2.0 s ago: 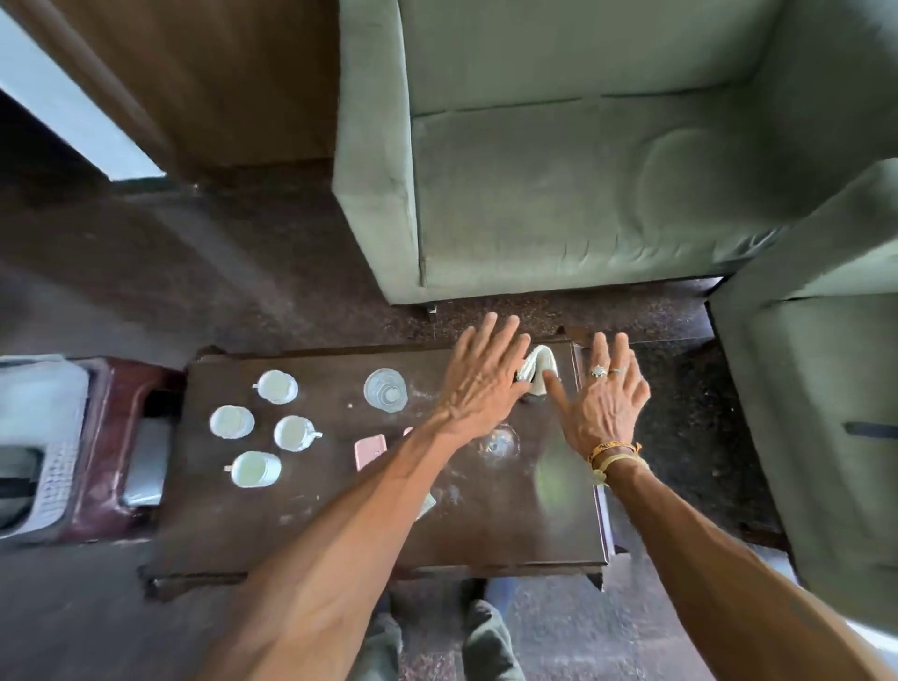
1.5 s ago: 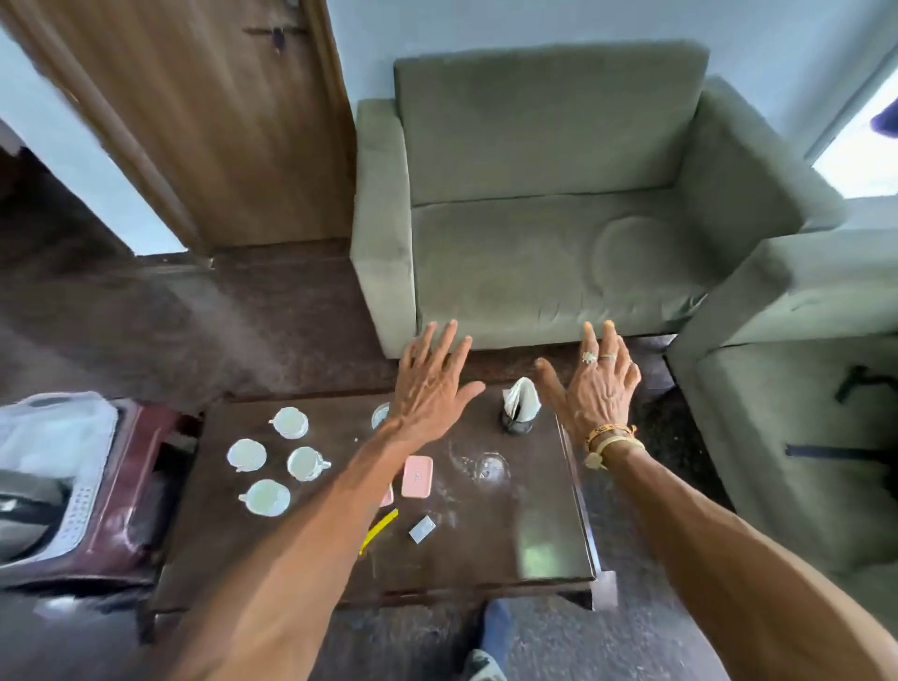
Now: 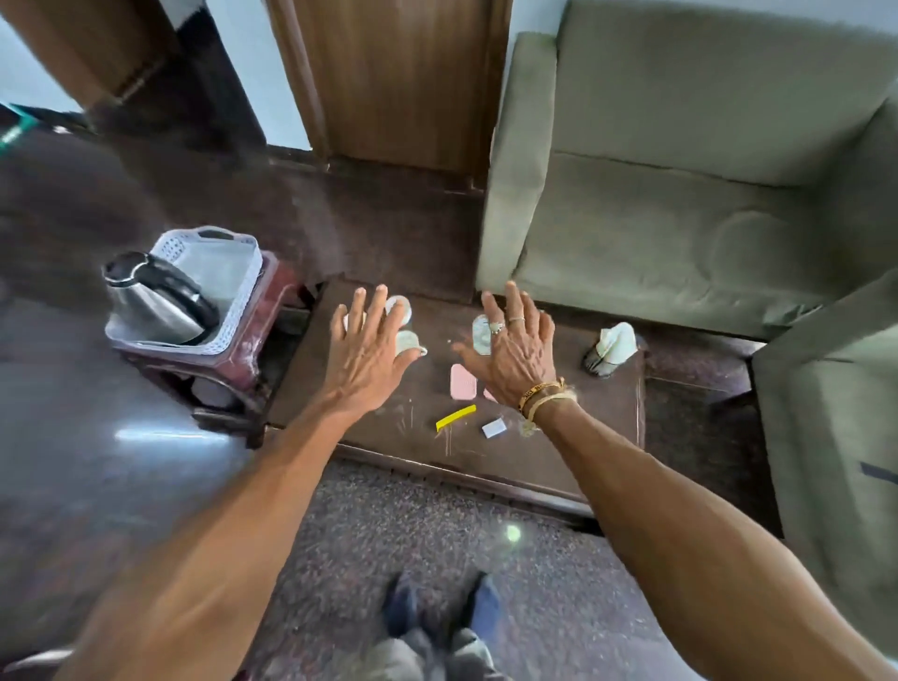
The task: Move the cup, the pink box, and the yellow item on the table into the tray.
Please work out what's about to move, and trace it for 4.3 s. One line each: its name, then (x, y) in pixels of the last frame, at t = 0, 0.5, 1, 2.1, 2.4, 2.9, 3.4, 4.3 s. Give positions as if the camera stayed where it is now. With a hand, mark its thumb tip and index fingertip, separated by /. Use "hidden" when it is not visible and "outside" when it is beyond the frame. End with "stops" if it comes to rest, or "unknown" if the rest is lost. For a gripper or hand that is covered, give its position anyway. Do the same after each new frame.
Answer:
white cup with pale green inside: (372, 365) (372, 365) (372, 365) (372, 365) (372, 365) (372, 365) (372, 365) (296, 273)
white cup: (407, 344) (407, 344) (407, 344) (407, 344) (407, 344) (407, 344) (407, 344) (330, 260)
left hand: (412, 354)/(392, 311) (405, 361)/(381, 317) (368, 333)/(348, 291) (343, 334)/(334, 302) (351, 339)/(335, 312) (361, 355)/(349, 328) (370, 385)/(374, 347) (298, 291)/(294, 259)
right hand: (455, 347)/(488, 299) (437, 347)/(464, 301) (408, 318)/(444, 281) (377, 317)/(407, 288) (379, 321)/(404, 294) (378, 344)/(401, 321) (403, 366)/(400, 331) (329, 277)/(330, 244)

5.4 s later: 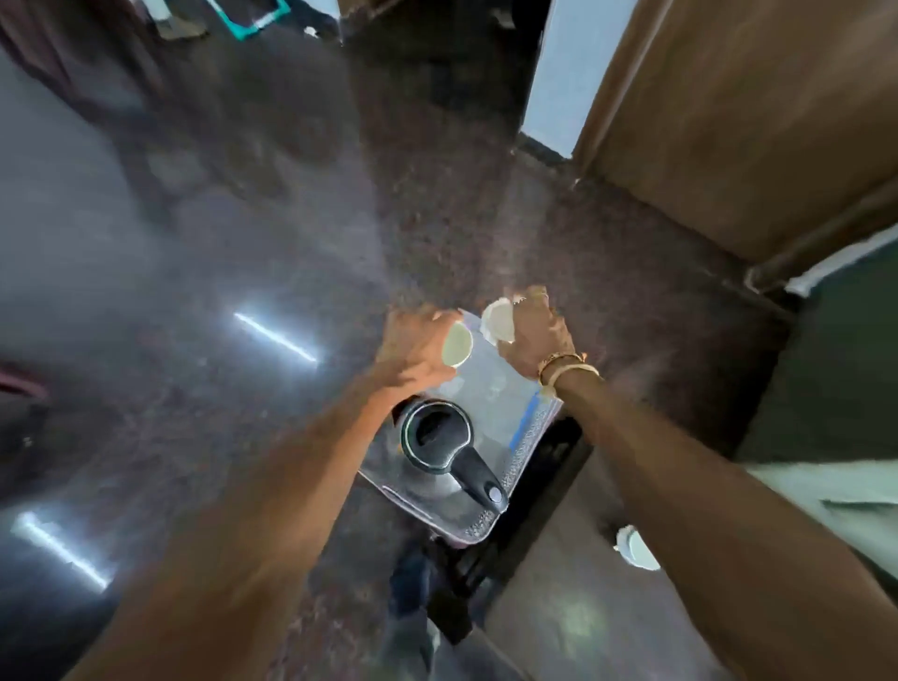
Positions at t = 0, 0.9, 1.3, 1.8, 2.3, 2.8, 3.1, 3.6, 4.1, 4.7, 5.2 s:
white cup with pale green inside: (455, 344) (448, 369) (451, 374) (447, 379) (443, 376) stops
white cup: (498, 322) (462, 344) stops
white cup: (639, 543) (639, 543) (639, 543) (639, 543) (639, 543) (639, 543) (639, 543) (639, 543) (639, 543) (645, 546) (680, 580)
white cup: (637, 548) (637, 548) (637, 548) (637, 548) (637, 548) (637, 548) (637, 548) (637, 548) (637, 548) (685, 540) (722, 568)
left hand: (456, 366)/(455, 315) (442, 390)/(447, 345) (446, 389)/(449, 352) (445, 370)/(455, 344) (501, 363)/(513, 315) (738, 565)/(749, 495) outside/(870, 640) outside/(824, 660) (694, 618)/(698, 552) (649, 570)/(654, 526) (694, 614)/(693, 556)
right hand: (501, 345)/(512, 304) (465, 360)/(465, 325) (465, 362)/(461, 322) (486, 359)/(473, 327) (552, 391)/(588, 332) (800, 615)/(888, 561) outside outside (744, 634)/(795, 587) (691, 564)/(700, 523) (735, 603)/(740, 543)

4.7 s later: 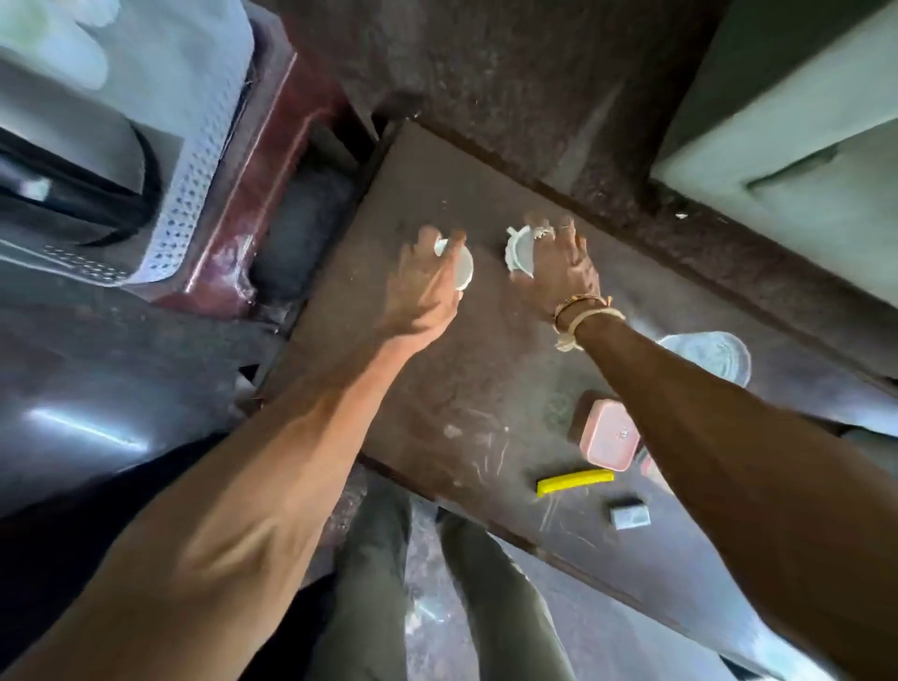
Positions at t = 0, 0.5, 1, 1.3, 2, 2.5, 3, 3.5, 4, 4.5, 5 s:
white cup: (455, 264) (433, 271) (244, 117) (131, 79) (108, 40) (116, 51) (122, 60) (128, 69) stops
white cup: (525, 251) (521, 251) (416, 5) (261, 7) outside outside (164, 14) (162, 4) stops
left hand: (453, 290)/(457, 229) (439, 307)/(434, 223) (246, 185)/(169, 5) (85, 131)/(36, 20) outside (80, 6)/outside (82, 10)/(97, 17) outside (496, 198)/(567, 42) (732, 534)/(833, 463) (648, 531)/(687, 461)
right hand: (518, 274)/(534, 217) (510, 283)/(526, 195) (408, 66)/outside (245, 41)/outside outside outside (162, 4)/outside outside (545, 222)/(672, 72) (846, 551)/outside (716, 541)/(806, 515)

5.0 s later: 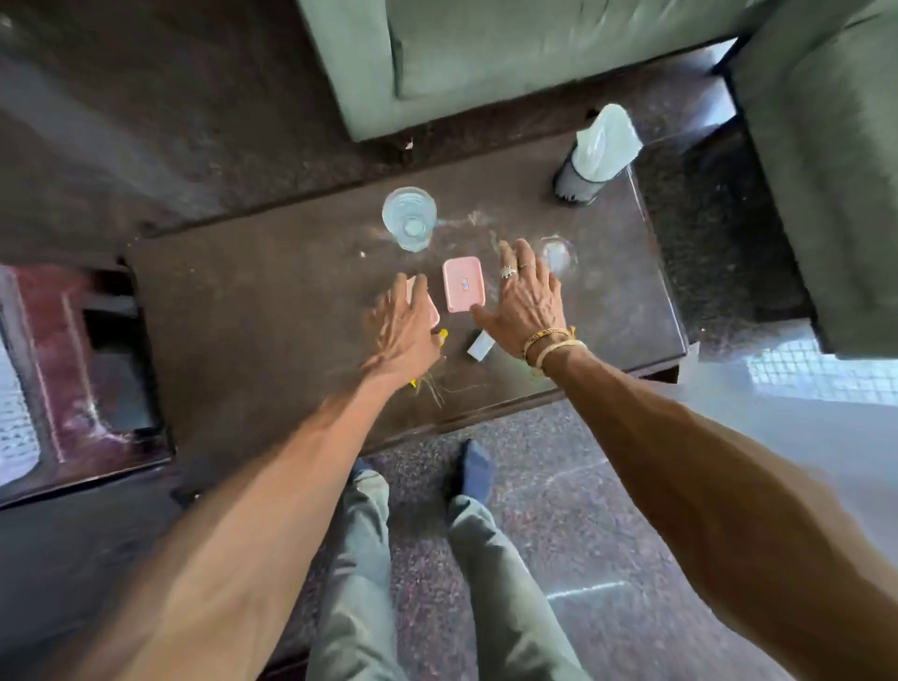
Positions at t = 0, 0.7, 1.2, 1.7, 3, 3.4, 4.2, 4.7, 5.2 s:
pink box: (424, 303) (414, 306) (403, 312) hidden hidden hidden hidden hidden hidden
pink box: (464, 284) (462, 278) (413, 294) (415, 300) outside outside outside outside outside
left hand: (437, 338)/(418, 279) (402, 345)/(380, 290) (392, 287)/(386, 301) (403, 306)/(405, 307) outside outside outside outside outside
right hand: (475, 306)/(505, 245) (444, 300)/(476, 253) (394, 316)/(426, 260) (420, 299)/(423, 306) outside outside outside outside outside

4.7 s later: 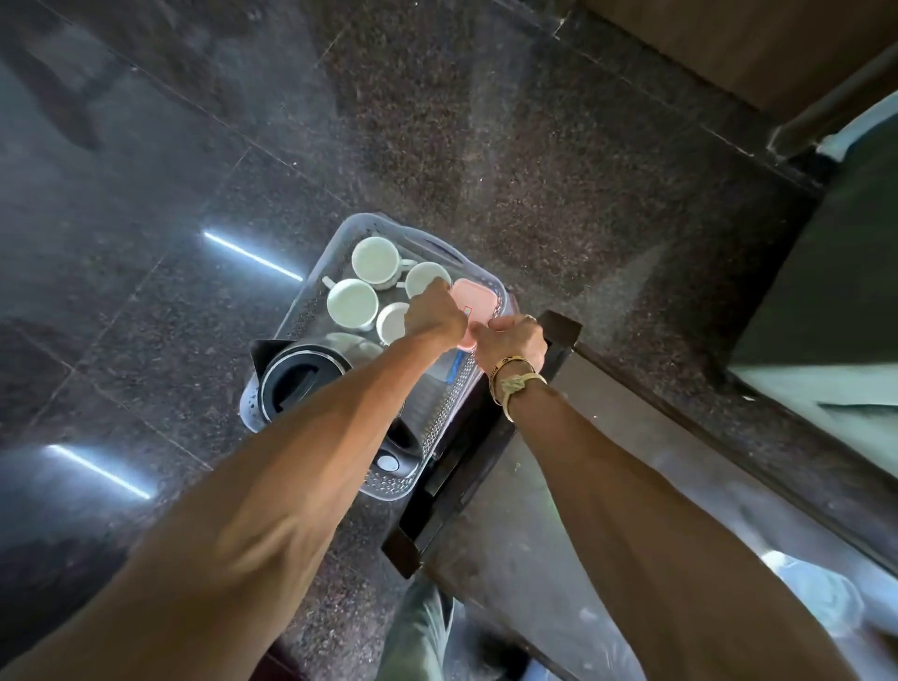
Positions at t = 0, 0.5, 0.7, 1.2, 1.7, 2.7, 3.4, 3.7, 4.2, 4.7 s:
yellow stick-shaped clip: (675, 670) (675, 670) (675, 670) (675, 670) (675, 670) (691, 663) (709, 590) (580, 470) (439, 350) (431, 389)
small white box: outside outside outside outside outside outside (755, 629) (620, 496) (458, 364) (454, 374)
left hand: (450, 312)/(443, 289) (469, 305)/(456, 288) (545, 345)/(532, 315) (804, 631)/(822, 571) outside (684, 680)/(686, 658) (706, 623)/(704, 610) (576, 518)/(569, 492) (427, 388)/(427, 369) (430, 381)/(433, 373)
right hand: (472, 323)/(482, 324) (512, 327)/(523, 324) (563, 362)/(569, 369) (815, 649)/(865, 625) outside outside (731, 637)/(746, 604) (598, 515)/(619, 473) (446, 378)/(466, 350) (454, 370)/(452, 358)

